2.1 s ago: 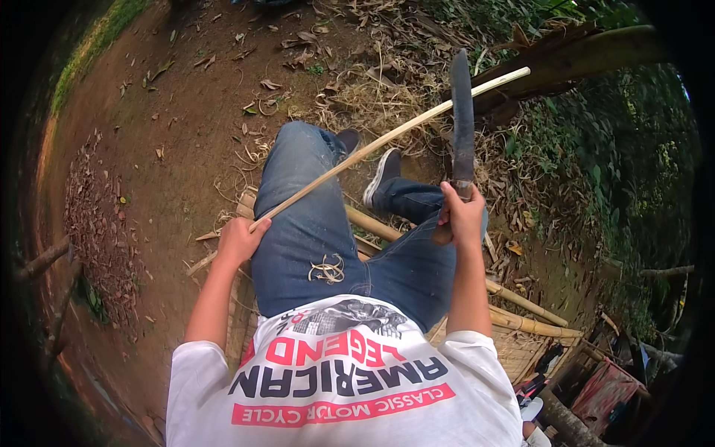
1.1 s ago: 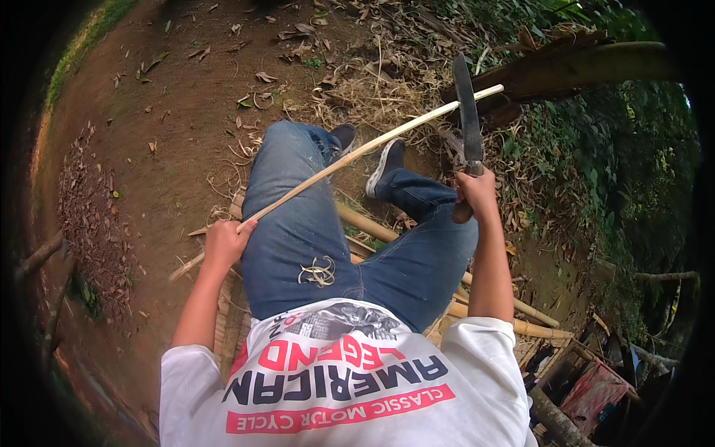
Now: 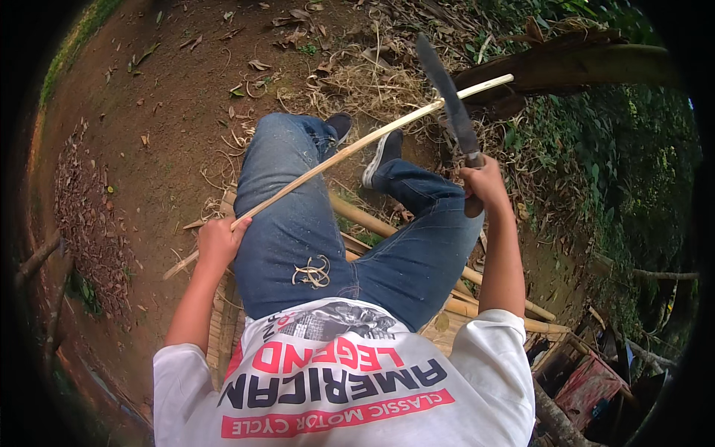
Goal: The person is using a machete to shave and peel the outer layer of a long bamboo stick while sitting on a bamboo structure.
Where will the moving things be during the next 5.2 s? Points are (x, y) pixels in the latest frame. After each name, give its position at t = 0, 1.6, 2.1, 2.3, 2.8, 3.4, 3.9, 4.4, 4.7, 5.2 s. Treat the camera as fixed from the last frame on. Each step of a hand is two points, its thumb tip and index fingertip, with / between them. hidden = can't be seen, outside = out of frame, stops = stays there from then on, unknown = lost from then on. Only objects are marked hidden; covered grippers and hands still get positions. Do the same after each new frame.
machete: (460, 121) (424, 118) (354, 160) (371, 142) (449, 182) (447, 144) (451, 147) (455, 143) (437, 139) (464, 118)
long thin bamboo stick: (337, 158) (327, 155) (321, 163) (325, 153) (338, 147) (308, 181) (326, 167) (320, 171) (318, 168) (328, 162)
right hand: (461, 171)/(465, 166) (424, 179)/(429, 176) (382, 216)/(382, 205) (387, 207)/(388, 200) (417, 229)/(428, 231) (428, 180)/(433, 181) (434, 187)/(439, 184) (451, 193)/(457, 190) (430, 191)/(435, 188) (451, 168)/(457, 167)

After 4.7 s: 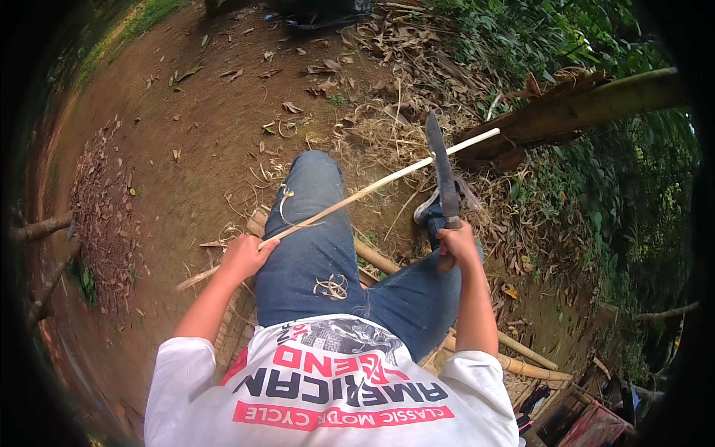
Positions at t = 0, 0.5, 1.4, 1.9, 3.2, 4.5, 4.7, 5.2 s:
machete: (446, 187) (470, 168) (411, 181) (398, 186) (355, 214) (409, 195) (366, 188) (346, 186)
long thin bamboo stick: (342, 203) (350, 199) (338, 203) (351, 196) (352, 189) (340, 206) stops
left hand: (278, 243)/(259, 256) (280, 240)/(260, 251) (281, 239)/(262, 251) (280, 239)/(260, 252) (280, 234)/(258, 247) (257, 258)/(247, 261) (257, 257)/(244, 263) (259, 255)/(248, 258)
right hand: (438, 233)/(442, 230) (457, 213)/(462, 212) (409, 229)/(412, 224) (398, 239)/(400, 232) (371, 258)/(373, 251) (399, 226)/(409, 231) (369, 224)/(384, 227) (357, 227)/(370, 220)

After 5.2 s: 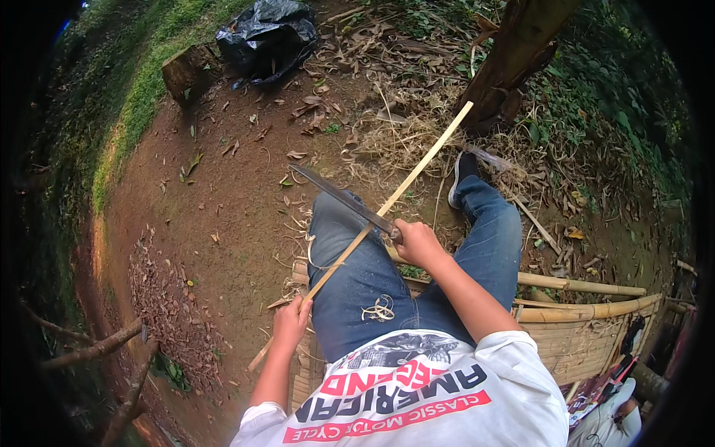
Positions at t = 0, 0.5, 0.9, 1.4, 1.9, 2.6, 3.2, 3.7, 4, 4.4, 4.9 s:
machete: (362, 210) (354, 212) (385, 195) (482, 148) (364, 193) (386, 194) (374, 189) (396, 155) (339, 214) (471, 123) (476, 162)
long thin bamboo stick: (365, 231) (366, 229) (365, 230) (379, 214) (376, 214) (365, 211) (360, 215) (360, 209) (363, 209) (378, 208) (377, 225)
left hand: (310, 301)/(303, 307) (312, 299)/(306, 306) (314, 302)/(308, 308) (314, 310)/(310, 318) (311, 304)/(306, 322) (315, 300)/(311, 322) (315, 298)/(311, 321) (316, 298)/(312, 320) (316, 299)/(311, 321) (318, 294)/(314, 317) (317, 299)/(313, 311)
right hand: (387, 243)/(398, 231) (379, 231)/(405, 227) (408, 207)/(435, 207) (496, 175)/(507, 199) (395, 214)/(414, 215) (415, 198)/(439, 185) (395, 199)/(421, 188) (412, 176)/(437, 174) (364, 227)/(390, 211) (469, 125)/(485, 145) (477, 190)/(457, 215)

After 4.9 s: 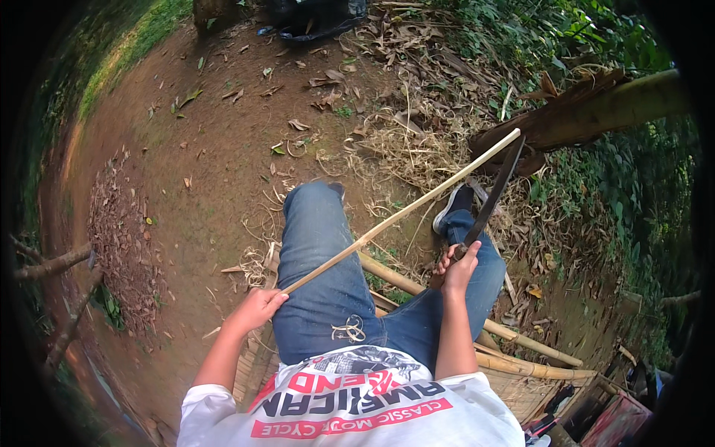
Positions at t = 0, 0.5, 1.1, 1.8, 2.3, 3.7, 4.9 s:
machete: (486, 212) (363, 213) (396, 179) (467, 140) (500, 139) (465, 199) (453, 198)
long thin bamboo stick: (368, 237) (351, 234) (347, 236) (359, 224) (363, 220) (359, 228) (353, 235)
left hand: (286, 296)/(278, 305) (289, 299)/(282, 302) (292, 299)/(282, 303) (288, 297)/(279, 302) (287, 297)/(279, 300) (286, 284)/(275, 291) (291, 286)/(280, 291)
right hand: (478, 240)/(450, 254) (383, 234)/(406, 239) (416, 197)/(437, 211) (469, 161)/(474, 186) (501, 153)/(502, 183) (457, 221)/(462, 228) (447, 223)/(451, 232)

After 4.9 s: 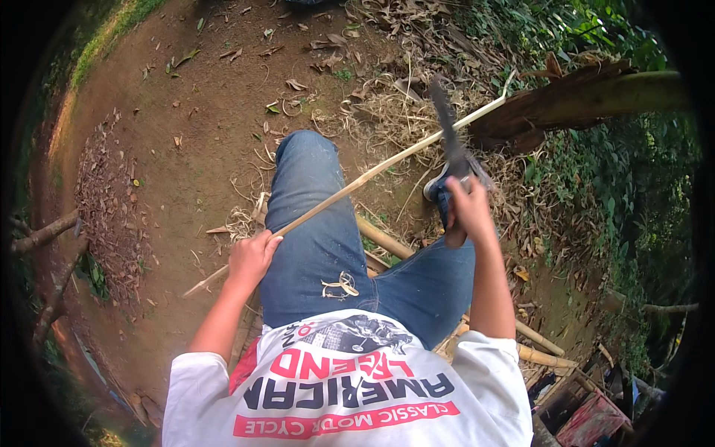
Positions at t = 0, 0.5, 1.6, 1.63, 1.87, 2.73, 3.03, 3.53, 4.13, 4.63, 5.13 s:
machete: (455, 156) (403, 178) (483, 133) (484, 135) (462, 146) (427, 171) (412, 177) (438, 159) (433, 161) (403, 177) (426, 169)
right hand: (448, 181)/(451, 191) (417, 202)/(421, 205) (474, 180)/(476, 180) (472, 180)/(474, 180) (467, 190)/(469, 187) (440, 208)/(440, 203) (425, 213)/(426, 208) (433, 208)/(432, 202) (424, 210)/(426, 204) (416, 220)/(417, 211) (413, 216)/(416, 209)

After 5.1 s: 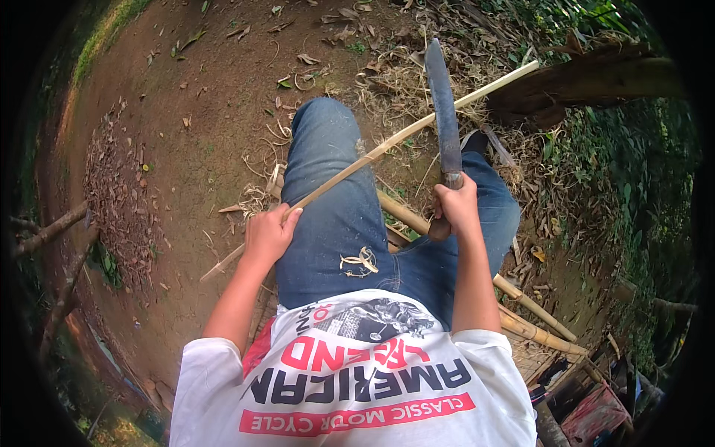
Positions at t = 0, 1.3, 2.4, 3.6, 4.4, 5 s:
machete: (449, 139) (532, 103) (509, 93) (474, 95) (439, 105) (433, 110)
long thin bamboo stick: (368, 158) (395, 143) (392, 135) (386, 134) (381, 145) (376, 141)
left hand: (300, 211)/(285, 219) (285, 206)/(259, 226) (286, 204)/(263, 227) (292, 200)/(266, 224) (298, 202)/(271, 226) (301, 197)/(275, 222)
right hand: (436, 188)/(438, 181) (522, 146)/(525, 146) (504, 138)/(506, 134) (463, 140)/(468, 139) (459, 156)/(459, 147) (436, 160)/(440, 154)

